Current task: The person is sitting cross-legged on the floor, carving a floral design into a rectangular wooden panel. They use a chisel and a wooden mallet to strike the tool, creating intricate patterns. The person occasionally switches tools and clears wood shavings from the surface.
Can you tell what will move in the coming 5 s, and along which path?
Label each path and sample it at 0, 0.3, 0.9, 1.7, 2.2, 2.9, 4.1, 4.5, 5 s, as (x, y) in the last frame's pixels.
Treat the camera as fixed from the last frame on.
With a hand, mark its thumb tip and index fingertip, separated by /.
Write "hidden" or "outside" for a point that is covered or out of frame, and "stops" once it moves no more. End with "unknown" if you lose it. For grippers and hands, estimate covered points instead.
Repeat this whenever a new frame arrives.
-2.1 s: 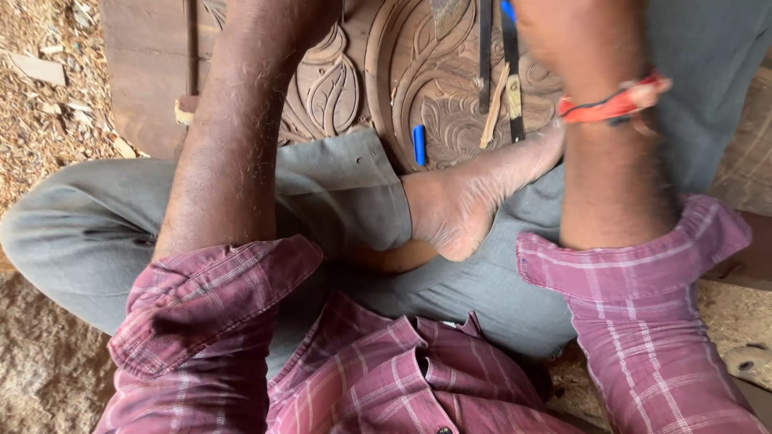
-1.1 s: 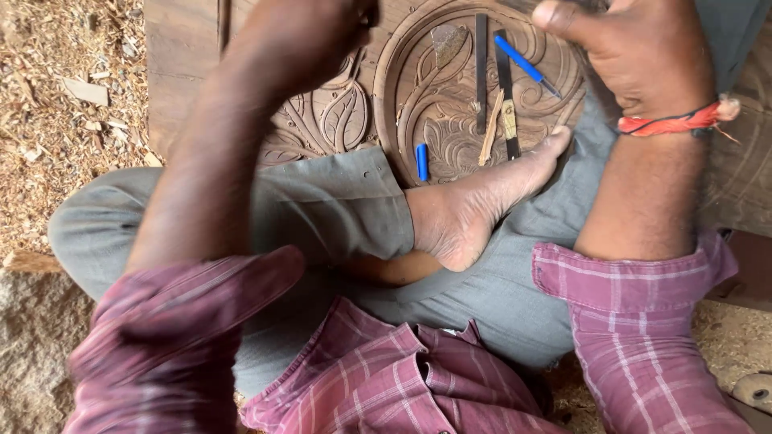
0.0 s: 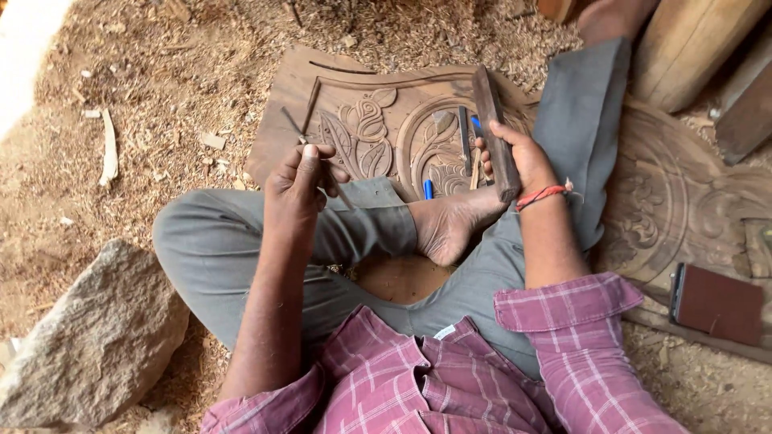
thin steel chisel: (314, 156) (291, 142) (264, 132) (254, 133) (249, 100) (235, 42) (228, 28) (262, 37) (335, 85)
dark wooden mallet bar: (496, 133) (497, 136) (493, 139) (480, 87) (448, 87) stops
reddish-brown sandpaper piece: (271, 160) (271, 160) (271, 160) (271, 160) (331, 158) (393, 83) (363, 91) (362, 85) (375, 134)
left hand: (309, 151)/(331, 154) (298, 144)/(305, 134) (275, 136)/(278, 121) (253, 135)/(256, 124) (247, 96)/(252, 88) (234, 33)/(239, 28) (225, 25)/(227, 17) (254, 30)/(257, 24) (333, 104)/(334, 107)
right hand: (496, 124)/(484, 135) (498, 133)/(489, 138) (494, 143)/(490, 144) (476, 89)/(495, 70) (329, 143)/(324, 131) (396, 81)/(393, 73) (360, 82)/(353, 72) (357, 89)/(344, 88) (366, 125)/(366, 122)

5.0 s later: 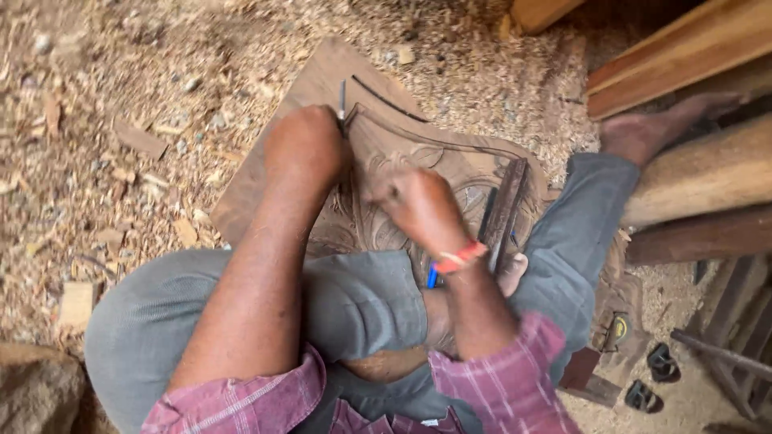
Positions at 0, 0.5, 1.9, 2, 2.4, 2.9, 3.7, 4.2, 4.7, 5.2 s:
thin steel chisel: (341, 108) (344, 115) (349, 122) (351, 121) (354, 120) (353, 123) (354, 130) (357, 131) (355, 132) (357, 140)
reddish-brown sandpaper piece: (373, 193) (412, 188) (419, 157) (410, 174) (396, 157) (394, 187) (393, 191) (395, 177) (387, 154) (389, 172)
left hand: (331, 136)/(327, 133) (333, 139)/(327, 133) (338, 150)/(330, 146) (339, 147)/(332, 145) (344, 151)/(335, 144) (340, 147)/(335, 142) (348, 156)/(334, 147) (358, 147)/(345, 143) (364, 159)/(345, 145) (367, 162)/(345, 155)
right hand: (375, 188)/(374, 184) (410, 202)/(408, 198) (421, 161)/(433, 180) (409, 175)/(422, 191) (402, 167)/(412, 179) (386, 178)/(404, 186) (387, 183)/(407, 190) (393, 178)/(409, 186) (394, 167)/(409, 171) (398, 177)/(412, 181)

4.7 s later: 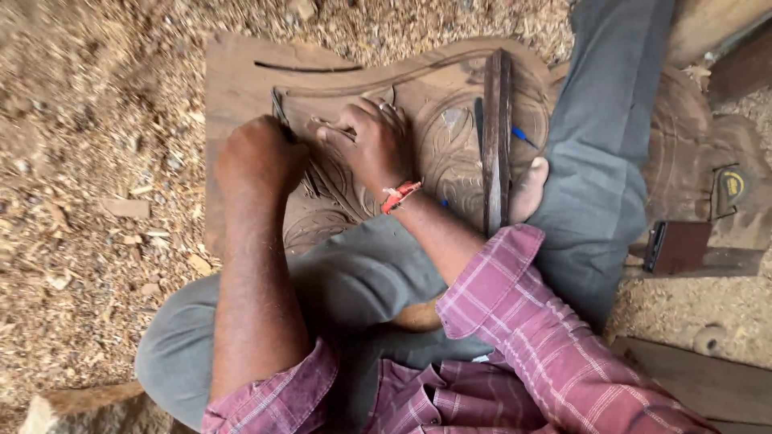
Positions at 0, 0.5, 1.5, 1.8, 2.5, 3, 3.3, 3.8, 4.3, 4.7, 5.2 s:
thin steel chisel: (286, 127) (294, 132) (269, 175) stops
reddish-brown sandpaper piece: (330, 127) (344, 141) (344, 149) (340, 151) (307, 110) (318, 116) (293, 103) (332, 126) (343, 137) (342, 123) (324, 108)
left hand: (300, 148)/(281, 144) (304, 148)/(287, 153) (332, 137)/(312, 144) (198, 59)/(196, 60) (262, 137)/(254, 145) (241, 111)/(221, 122) (246, 111)/(226, 120) (252, 115)/(224, 115) (251, 113)/(224, 113) (260, 117)/(234, 113) (247, 119)/(220, 111)
right hand: (329, 139)/(350, 132) (339, 146)/(361, 139) (360, 137)/(344, 142) (333, 157)/(341, 148) (295, 115)/(315, 116) (296, 117)/(317, 113) (282, 104)/(306, 105) (315, 118)/(343, 129) (333, 133)/(346, 131) (333, 118)/(340, 114) (321, 110)/(329, 110)

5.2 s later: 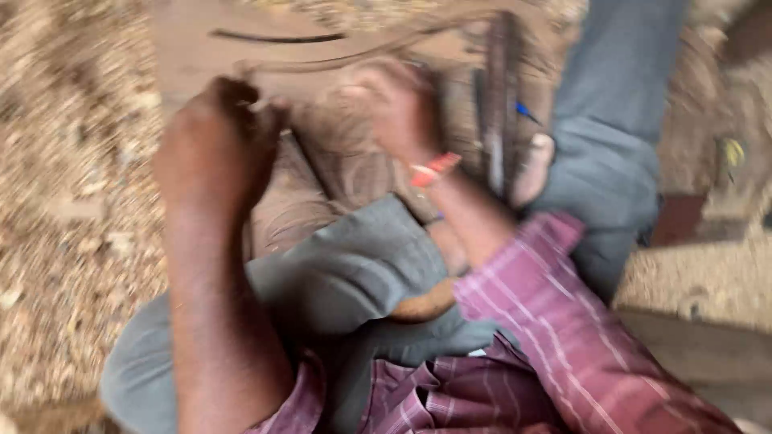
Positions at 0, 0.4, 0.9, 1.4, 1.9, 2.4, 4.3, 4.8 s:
reddish-brown sandpaper piece: (355, 87) (435, 161) (445, 189) stops
grey sandpaper piece: (456, 80) (456, 80) (471, 78) (425, 68) (353, 93) (385, 82) (355, 91) (348, 93)
left hand: (280, 110)/(250, 103) (287, 110)/(258, 107) (288, 117)/(262, 121) (287, 124)/(261, 120) (290, 121)/(261, 115) (296, 120)/(270, 119) unknown
right hand: (355, 90)/(363, 89) (434, 153)/(437, 154) (458, 102)/(481, 59) (416, 83)/(417, 58) (361, 86)/(343, 84) (395, 94)/(391, 87) (348, 100)/(354, 101) (334, 94)/(343, 93)

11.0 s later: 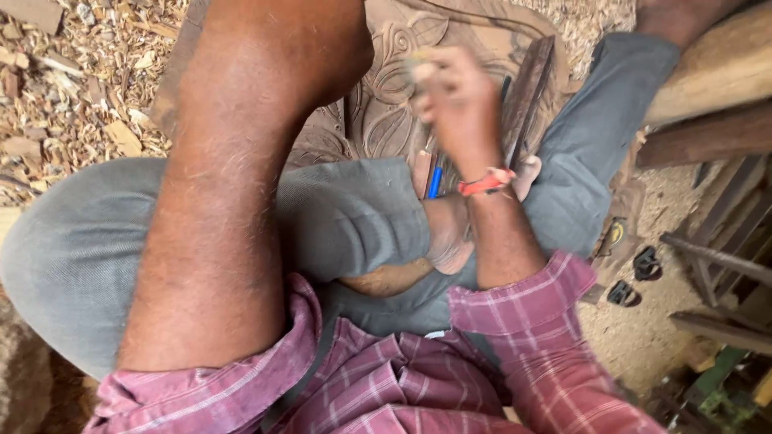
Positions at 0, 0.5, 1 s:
grey sandpaper piece: (419, 66) (425, 116) (437, 99)
right hand: (419, 82)/(417, 64) (436, 117)/(432, 105) (439, 107)/(438, 99)

